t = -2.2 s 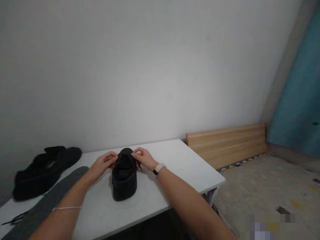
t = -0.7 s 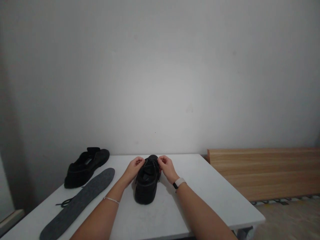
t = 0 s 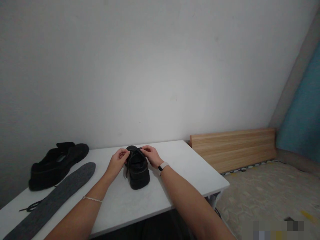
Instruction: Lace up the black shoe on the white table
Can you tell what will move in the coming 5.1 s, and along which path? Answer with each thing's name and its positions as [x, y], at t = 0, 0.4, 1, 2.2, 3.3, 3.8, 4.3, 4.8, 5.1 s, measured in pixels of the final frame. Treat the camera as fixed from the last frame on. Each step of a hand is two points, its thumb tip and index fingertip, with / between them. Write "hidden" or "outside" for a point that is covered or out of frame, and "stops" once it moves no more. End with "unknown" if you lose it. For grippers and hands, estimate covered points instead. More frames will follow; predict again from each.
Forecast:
left hand: [131, 152]/[129, 154] [128, 151]/[126, 152] [128, 152]/[126, 152] [122, 150]/[125, 150] [127, 153]/[125, 153] stops
right hand: [140, 150]/[141, 150] [142, 147]/[142, 149] [142, 148]/[143, 149] [147, 143]/[149, 147] [139, 152]/[139, 153] [138, 153]/[140, 153] [140, 149]/[141, 151] stops

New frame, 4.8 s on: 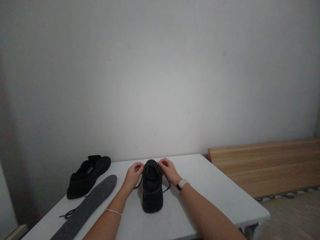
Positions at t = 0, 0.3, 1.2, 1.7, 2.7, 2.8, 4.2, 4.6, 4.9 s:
black shoelace: [151, 166] [152, 166] [152, 164] [152, 164] [152, 166] [152, 166] [153, 161] [150, 163] [151, 159]
left hand: [146, 165]/[144, 167] [146, 166]/[145, 167] [141, 163]/[141, 165] [136, 161]/[136, 164] [145, 167]/[146, 167] [146, 167]/[146, 167] [145, 164]/[144, 162] [141, 161]/[141, 162] [141, 164]/[138, 160]
right hand: [158, 162]/[159, 165] [158, 164]/[160, 165] [161, 161]/[163, 164] [167, 156]/[167, 160] [158, 165]/[158, 165] [157, 165]/[157, 166] [160, 159]/[161, 160] [157, 164]/[159, 165] [164, 158]/[164, 158]

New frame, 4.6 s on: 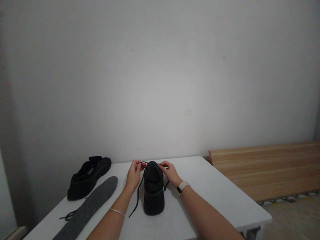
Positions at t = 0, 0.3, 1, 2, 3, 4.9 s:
black shoe: [154, 189] [154, 189] [154, 189] [154, 189] [153, 190] [157, 197]
black shoelace: [151, 165] [152, 160] [152, 165] [138, 155] [76, 204] [89, 201]
left hand: [143, 162]/[142, 163] [142, 165]/[140, 161] [143, 168]/[142, 169] [134, 150]/[134, 151] [116, 183]/[118, 178] [151, 168]/[148, 175]
right hand: [158, 166]/[160, 166] [165, 160]/[165, 160] [163, 165]/[164, 165] [163, 150]/[161, 148] [151, 183]/[150, 181] unknown

